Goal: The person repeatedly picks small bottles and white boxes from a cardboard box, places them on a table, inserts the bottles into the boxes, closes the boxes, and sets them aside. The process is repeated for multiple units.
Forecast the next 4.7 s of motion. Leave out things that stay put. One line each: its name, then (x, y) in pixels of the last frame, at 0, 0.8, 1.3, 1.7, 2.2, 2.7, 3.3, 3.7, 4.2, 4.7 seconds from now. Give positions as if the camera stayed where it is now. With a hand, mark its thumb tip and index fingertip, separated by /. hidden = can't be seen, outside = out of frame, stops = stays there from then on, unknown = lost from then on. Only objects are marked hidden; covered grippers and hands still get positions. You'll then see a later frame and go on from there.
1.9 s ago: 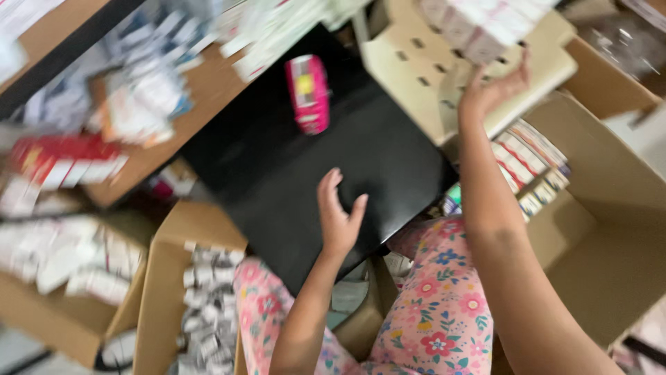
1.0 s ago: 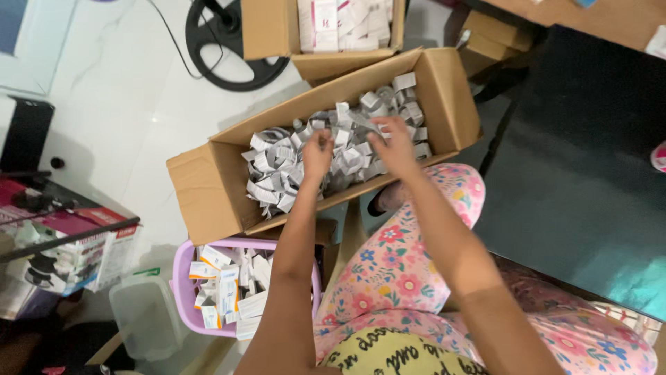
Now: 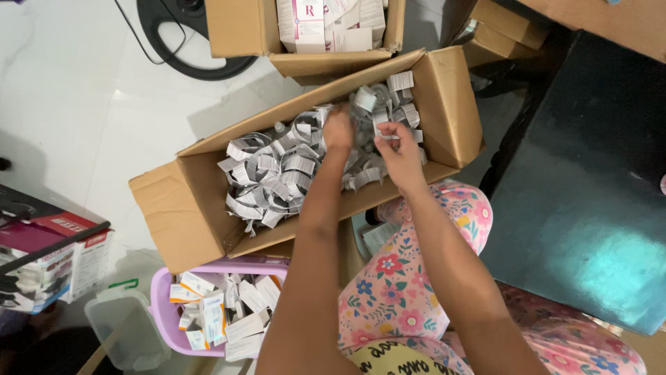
small clear plastic bottle: hidden (597, 200) (608, 221) (608, 221) (608, 221) (600, 220) (592, 244) (576, 243) (572, 232) (571, 228)
folded paper leaflet: hidden hidden (438, 128) (558, 223) (561, 209) (553, 212) (554, 229) (543, 238) (543, 231) (544, 227)
left hand: (349, 118)/(347, 101) (370, 131)/(370, 118) (438, 133)/(442, 129) (592, 208)/(598, 198) (561, 235)/(572, 199) (578, 237)/(604, 197) (554, 258)/(593, 224) (559, 260)/(606, 224) (563, 253)/(592, 210) (558, 244)/(587, 211)
right hand: (375, 141)/(379, 128) (571, 187)/(628, 188) (568, 225)/(611, 223) (575, 275)/(580, 276) (601, 259)/(600, 257) (594, 247)/(622, 240) (571, 258)/(624, 246) (569, 267)/(621, 247) (559, 257)/(607, 242) (567, 253)/(605, 245)

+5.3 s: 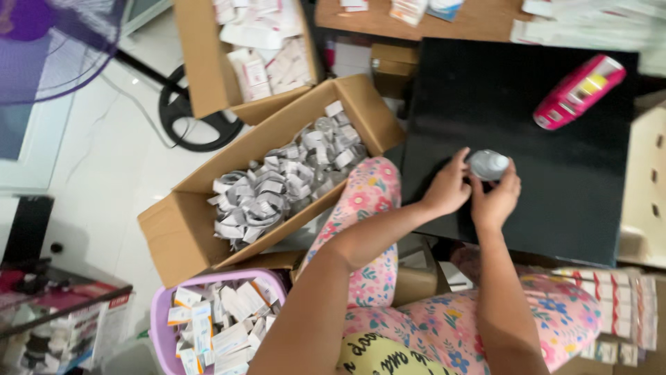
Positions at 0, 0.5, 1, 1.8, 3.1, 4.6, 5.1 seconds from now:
small clear plastic bottle: (487, 165) (502, 161) stops
folded paper leaflet: (475, 173) (487, 167) stops
white and pink medicine carton: hidden (244, 75) (247, 73) (316, 93) (501, 182) (488, 216) (512, 193)
left hand: (465, 182)/(465, 148) (389, 97)/(377, 76) (282, 89)/(271, 76) (307, 125)/(292, 105) (477, 192)/(487, 150) (478, 215)/(492, 177) (468, 199)/(485, 156)
right hand: (471, 178)/(510, 159) (485, 188)/(541, 169) (358, 149)/(367, 122) (357, 117)/(370, 97) (487, 195)/(518, 163) (512, 213)/(506, 200) (538, 185)/(523, 172)

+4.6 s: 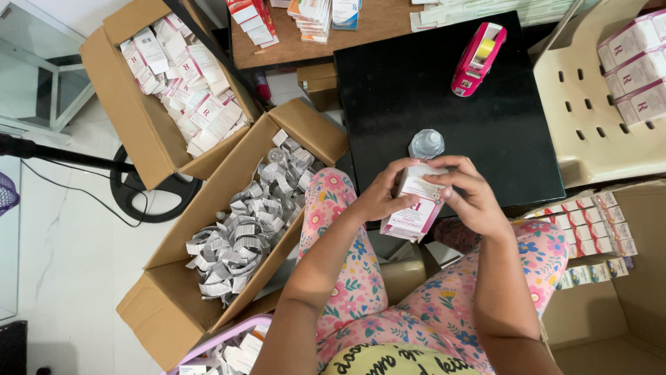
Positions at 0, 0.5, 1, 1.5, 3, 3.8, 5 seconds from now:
small clear plastic bottle: (427, 145) (427, 145) (427, 145) (424, 145) (406, 147) (406, 154) (408, 153)
white and pink medicine carton: (414, 203) (431, 174) (390, 141) (388, 140) (409, 141) (414, 153) (417, 150)
left hand: (416, 202)/(415, 163) (401, 190)/(402, 147) (400, 160)/(372, 124) (399, 167)/(387, 139) (404, 168)/(388, 144) (401, 174)/(390, 132) (405, 176)/(398, 137)
right hand: (438, 191)/(428, 181) (456, 157)/(441, 149) (444, 162)/(453, 155) (406, 163)/(450, 128) (413, 162)/(400, 129) (408, 172)/(394, 145) (407, 180)/(400, 168)

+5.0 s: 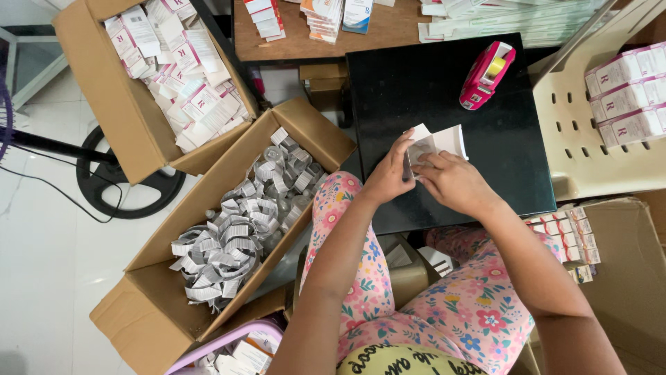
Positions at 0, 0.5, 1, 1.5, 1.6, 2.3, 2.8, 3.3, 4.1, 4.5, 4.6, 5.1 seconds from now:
white and pink medicine carton: (432, 154) (431, 155) (431, 154) (430, 153) (430, 153) (431, 154) (428, 154) (425, 152) (416, 152) (429, 153) (450, 154) (632, 138)
left hand: (414, 179)/(413, 139) (416, 181)/(413, 139) (415, 182)/(416, 141) (415, 181)/(415, 140) (415, 180)/(415, 141) (414, 182)/(419, 144) (416, 181)/(418, 143) (422, 178)/(395, 128) (416, 170)/(400, 136) (419, 172)/(408, 140) (437, 174)/(428, 136) (531, 197)/(535, 157)
right hand: (423, 182)/(416, 170) (422, 187)/(414, 170) (417, 194)/(419, 170) (427, 186)/(420, 164) (428, 192)/(422, 173) (424, 198)/(418, 178) (427, 193)/(417, 161) (441, 172)/(445, 145) (412, 164)/(413, 150) (416, 176)/(423, 150) (438, 172)/(454, 144) (602, 149)/(658, 145)

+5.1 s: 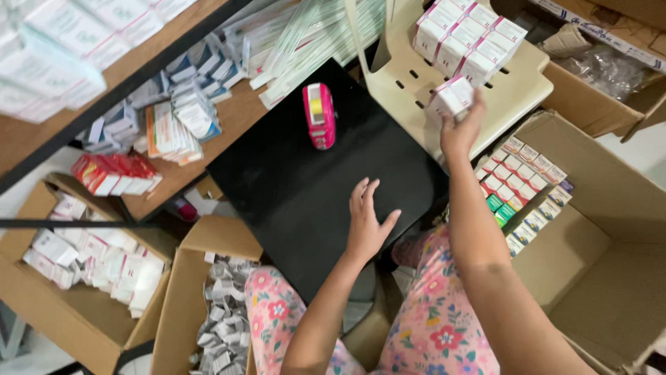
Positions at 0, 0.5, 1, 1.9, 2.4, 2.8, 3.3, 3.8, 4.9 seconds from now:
white and pink medicine carton: (451, 101) (432, 100) (403, 62) (405, 47) hidden hidden hidden hidden hidden
left hand: (396, 211)/(374, 180) (424, 136)/(419, 97) (407, 90)/(401, 60) (379, 172)/(369, 152) outside outside/(203, 372) (265, 313)/(260, 298) (275, 327)/(268, 299) (254, 345)/(251, 341)
right hand: (442, 116)/(475, 91) (431, 128)/(445, 95) (426, 124)/(444, 96) (403, 135)/(402, 114) (261, 250)/(255, 248) (184, 321)/(183, 319) (195, 317)/(192, 314) (198, 328)/(194, 323) (183, 314)/(186, 308)

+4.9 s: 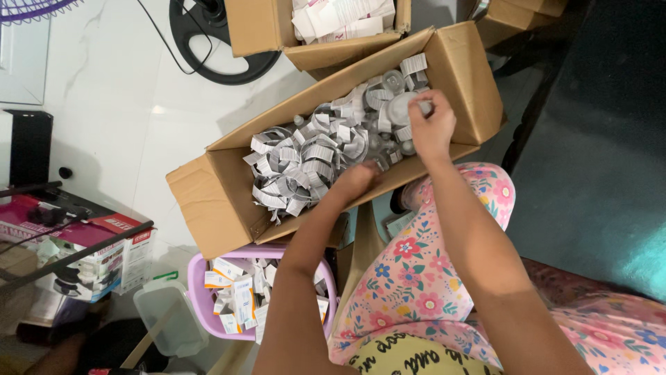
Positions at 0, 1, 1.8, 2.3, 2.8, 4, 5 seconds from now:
small clear plastic bottle: (406, 108) (632, 207) (651, 228) stops
small clear plastic bottle: (377, 164) (599, 179) (621, 188) stops
curled paper leaflet: hidden hidden hidden hidden (395, 118) (570, 181) (570, 181)
left hand: (371, 173)/(370, 167) (593, 177)/(608, 160) (396, 116)/(395, 109) (397, 110)/(388, 111) (390, 125)/(394, 123) (445, 96)/(443, 84) (357, 19)/(348, 18)
right hand: (413, 104)/(419, 102) (641, 194)/(652, 199) (475, 126)/(482, 121) (422, 118)/(422, 115) (405, 114)/(410, 105) (465, 123)/(477, 106) (388, 80)/(393, 64)

